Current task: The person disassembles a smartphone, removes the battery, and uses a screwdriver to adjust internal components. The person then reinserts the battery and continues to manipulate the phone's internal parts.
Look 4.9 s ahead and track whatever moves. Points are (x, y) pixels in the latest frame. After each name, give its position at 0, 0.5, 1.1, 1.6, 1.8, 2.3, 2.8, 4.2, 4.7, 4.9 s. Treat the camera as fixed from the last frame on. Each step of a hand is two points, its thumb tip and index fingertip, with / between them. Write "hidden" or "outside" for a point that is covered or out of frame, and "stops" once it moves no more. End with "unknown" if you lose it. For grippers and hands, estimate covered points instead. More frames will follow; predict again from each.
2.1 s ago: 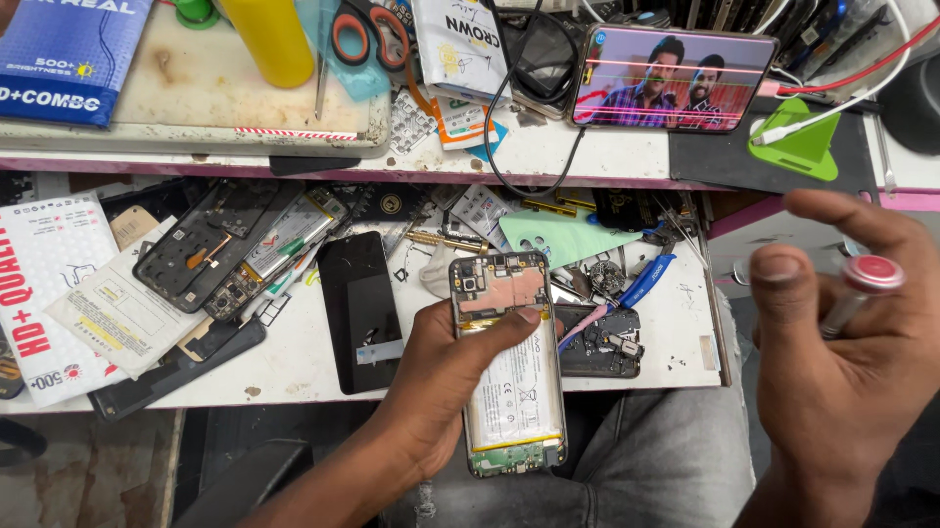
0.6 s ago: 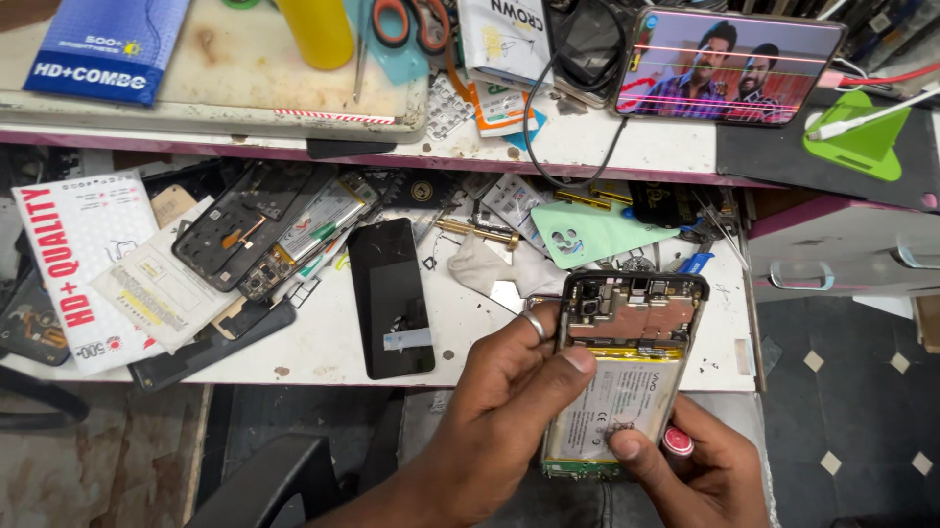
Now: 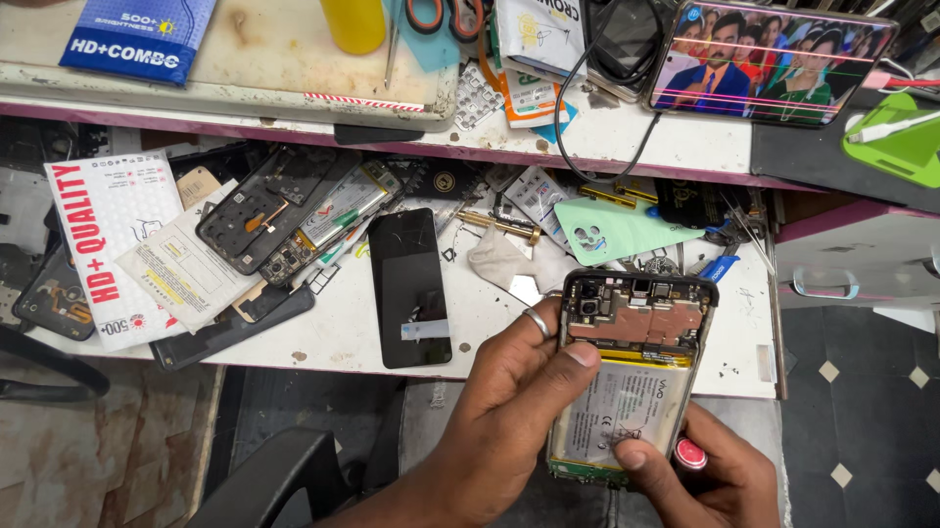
opened smartphone with exposed battery: (629, 384) (623, 383) (626, 385) (620, 389) (606, 402) (599, 377) (596, 395) (591, 382) (584, 373) (589, 379)
silver screwdriver with red cap: (687, 458) (681, 458) (678, 456) (730, 417) (691, 415) (650, 436) (630, 445) stops
left hand: (587, 348)/(624, 318) (584, 348)/(620, 320) (601, 375)/(617, 317) (615, 385)/(631, 343) (608, 373)/(613, 337) (613, 397)/(575, 301) (594, 400)/(593, 318) (598, 397)/(582, 376) (593, 384)/(582, 364) (592, 391)/(580, 383)
right hand: (626, 443)/(631, 395) (621, 446)/(624, 395) (615, 441)/(619, 388) (732, 388)/(742, 348) (658, 414)/(657, 375) (606, 428)/(625, 406) (591, 433)/(618, 403) (584, 421)/(616, 390) (575, 419)/(609, 385) (582, 422)/(605, 388)

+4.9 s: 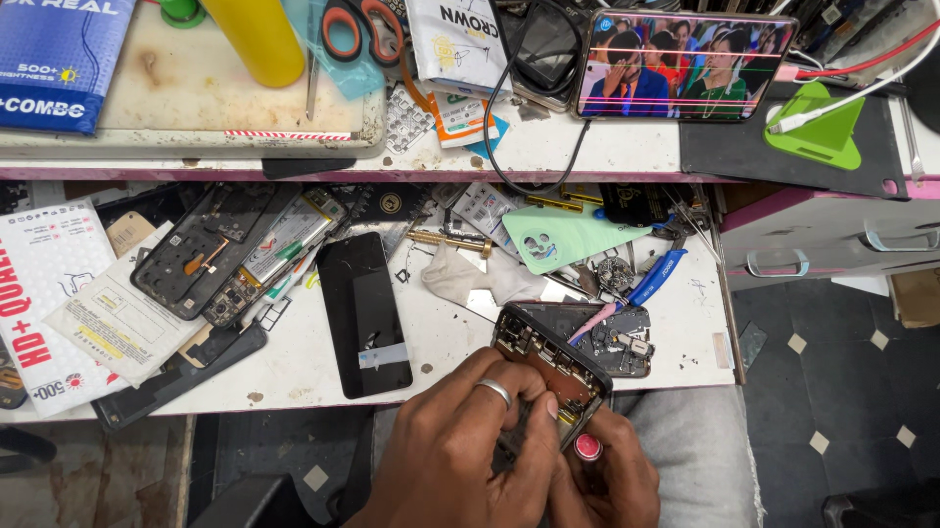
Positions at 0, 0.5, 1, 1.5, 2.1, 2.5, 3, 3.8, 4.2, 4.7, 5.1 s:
opened smartphone with exposed battery: (543, 390) (570, 385) (589, 391) (603, 399) (603, 397) (589, 397) (586, 392) (588, 385) (560, 383) (538, 378) (533, 384)
silver screwdriver with red cap: (587, 449) (613, 448) (637, 432) (648, 437) (649, 438) (641, 439) (647, 418) (643, 423) (615, 447) (592, 431) (594, 429)
left hand: (541, 404)/(530, 397) (579, 420)/(553, 410) (555, 393)/(537, 373) (550, 408)/(560, 364) (545, 404)/(559, 349) (539, 374)/(540, 346) (545, 367)/(548, 353) (548, 373)/(500, 306) (569, 408)/(557, 378) (556, 406)/(543, 397) (551, 424)/(549, 398)
right hand: (546, 431)/(564, 396) (563, 431)/(582, 412) (592, 426)/(611, 397) (603, 426)/(622, 398) (599, 428)/(623, 396) (591, 431)/(612, 400) (610, 421)/(612, 387) (599, 418)/(612, 392) (568, 432)/(582, 406) (556, 424)/(564, 399) (559, 420)/(559, 399)

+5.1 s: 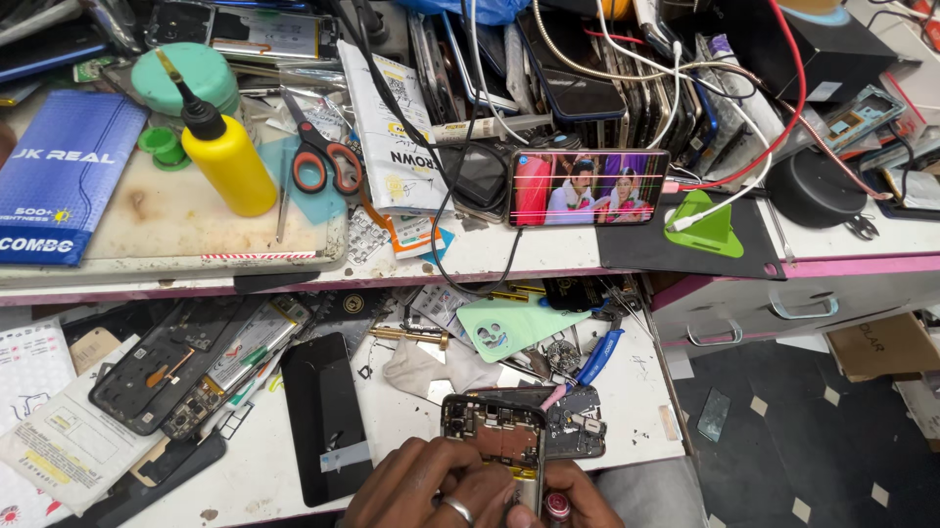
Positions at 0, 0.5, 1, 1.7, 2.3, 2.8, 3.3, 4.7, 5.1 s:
opened smartphone with exposed battery: (492, 466) (492, 481) (465, 467) (439, 463) (444, 461) (449, 453) (446, 453) (533, 472) outside
silver screwdriver with red cap: (557, 507) (555, 501) (544, 489) hidden hidden hidden hidden (668, 442) (610, 407)
small black speaker cover module: (586, 424) (586, 424) (586, 424) (586, 424) (576, 422) (580, 419) (581, 419) (640, 380) (563, 404)
left hand: (504, 505)/(500, 479) (499, 467)/(433, 388) (472, 428)/(484, 429) (441, 412)/(450, 413) (445, 413)/(459, 421) (459, 433)/(466, 421) (447, 422)/(441, 410) (471, 420)/(504, 431) (539, 500)/(546, 445)
right hand: (522, 501)/(523, 479) (523, 496)/(526, 475) (506, 491)/(515, 444) (605, 432)/(615, 410) (603, 432)/(602, 420) (611, 428)/(603, 407) (599, 438)/(608, 427) (630, 411)/(637, 405) (571, 420)/(571, 399)

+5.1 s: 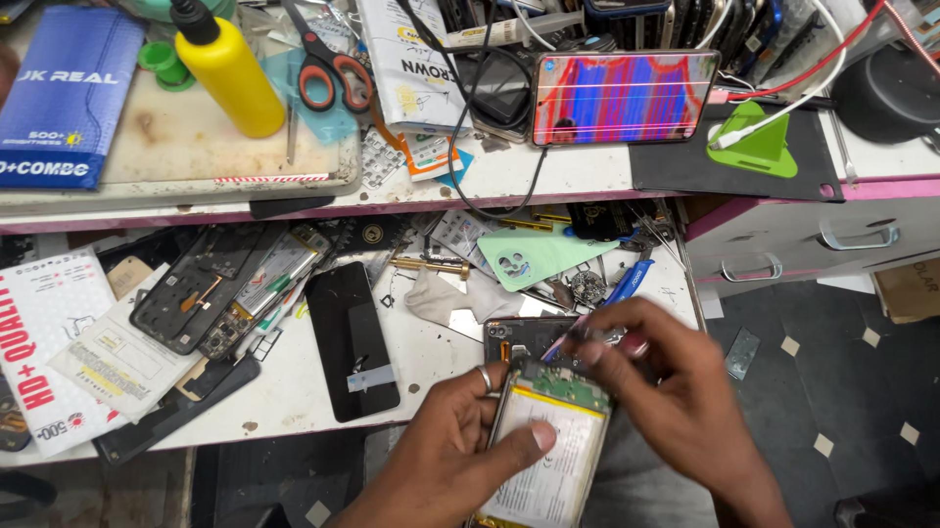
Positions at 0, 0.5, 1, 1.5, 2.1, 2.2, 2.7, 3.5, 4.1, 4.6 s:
opened smartphone with exposed battery: (540, 462) (513, 435) (503, 426) (480, 413) (475, 413) (476, 414) (479, 412) (482, 409) (473, 440) (454, 446)
silver screwdriver with red cap: (629, 346) (689, 298) (631, 343) (591, 329) (573, 338) (571, 341) (573, 341) (585, 337) (570, 361) (637, 300)
small black speaker cover module: (579, 340) (580, 235) (539, 316) (484, 325) (470, 325) (470, 327) (477, 325) (481, 343) (472, 348) (452, 345)
left hand: (549, 435)/(558, 382) (519, 398)/(520, 355) (501, 386)/(500, 342) (472, 362)/(482, 332) (445, 348)/(480, 358) (446, 346)/(481, 356) (443, 346)/(476, 354) (450, 360)/(485, 363) (457, 356)/(482, 361) (456, 348)/(468, 374)
right hand: (587, 358)/(587, 338) (633, 260)/(633, 220) (593, 281)/(572, 291) (534, 320)/(520, 300) (518, 328)/(521, 314) (515, 328)/(523, 314) (511, 328)/(526, 303) (528, 349)/(522, 344) (518, 347)/(533, 367) (635, 250)/(626, 232)

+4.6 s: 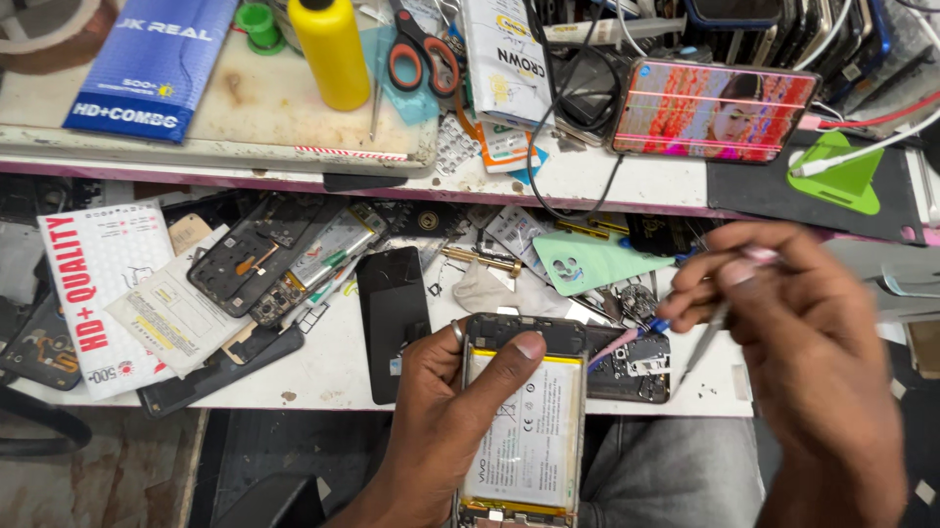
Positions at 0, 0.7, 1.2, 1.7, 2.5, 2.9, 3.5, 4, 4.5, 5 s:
opened smartphone with exposed battery: (521, 437) (512, 434) (510, 428) (512, 431) (512, 435) (511, 435) (509, 437) (509, 435) (516, 439) (546, 446)
silver screwdriver with red cap: (721, 315) (751, 404) (731, 374) (607, 387) (752, 386) (772, 344) (704, 365) (672, 369) (708, 383) (723, 401)
small black speaker cover module: (526, 336) (513, 330) (513, 334) (513, 334) (515, 340) (512, 338) (514, 341) (513, 341) (516, 345) (542, 364)
pink and blue toothbrush: (615, 345) (615, 345) (615, 345) (633, 347) (749, 317) (720, 307) stops
left hand: (534, 339)/(539, 367) (529, 346)/(548, 364) (535, 346)/(542, 372) (532, 346)/(547, 374) (536, 346)/(546, 385) (533, 349)/(539, 382) (534, 353)/(537, 388) (534, 352)/(541, 382) (538, 358)/(540, 387) (569, 383)/(566, 410)
right hand: (728, 264)/(716, 245) (720, 388)/(764, 376) (697, 368)/(699, 361) (578, 368)/(599, 399) (719, 372)/(732, 386) (741, 335)/(755, 344) (697, 353)/(726, 358) (666, 362)/(693, 360) (709, 369)/(731, 365) (735, 395)/(771, 386)

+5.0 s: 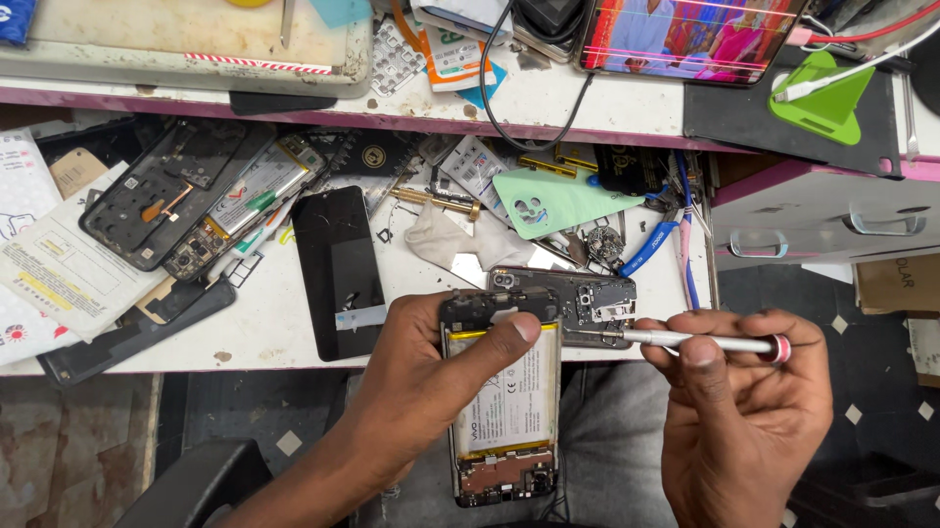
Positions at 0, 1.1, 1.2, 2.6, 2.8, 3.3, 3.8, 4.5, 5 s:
opened smartphone with exposed battery: (502, 397) (498, 404) (498, 406) (470, 396) (479, 414) (491, 434) (495, 438) (503, 383) (497, 388)
silver screwdriver with red cap: (690, 342) (702, 378) (697, 382) (586, 277) (610, 304) (634, 360) (613, 382) (639, 309) (626, 309)
small black speaker cover module: (499, 309) (501, 318) (500, 320) (459, 288) (473, 303) (496, 330) (501, 340) (489, 291) (496, 296)
left hand: (528, 329)/(525, 358) (533, 336)/(534, 367) (531, 338)/(533, 370) (491, 302)/(497, 328) (500, 322)/(506, 332) (523, 349)/(515, 378) (528, 355)/(523, 374) (516, 298)/(519, 316) (523, 311)/(520, 330)
right hand: (704, 335)/(741, 324) (687, 367)/(777, 365) (673, 373)/(769, 373) (577, 315)/(592, 247) (576, 330)/(610, 284) (611, 370)/(677, 357) (599, 397)/(637, 385) (616, 313)/(633, 301) (608, 318)/(623, 299)

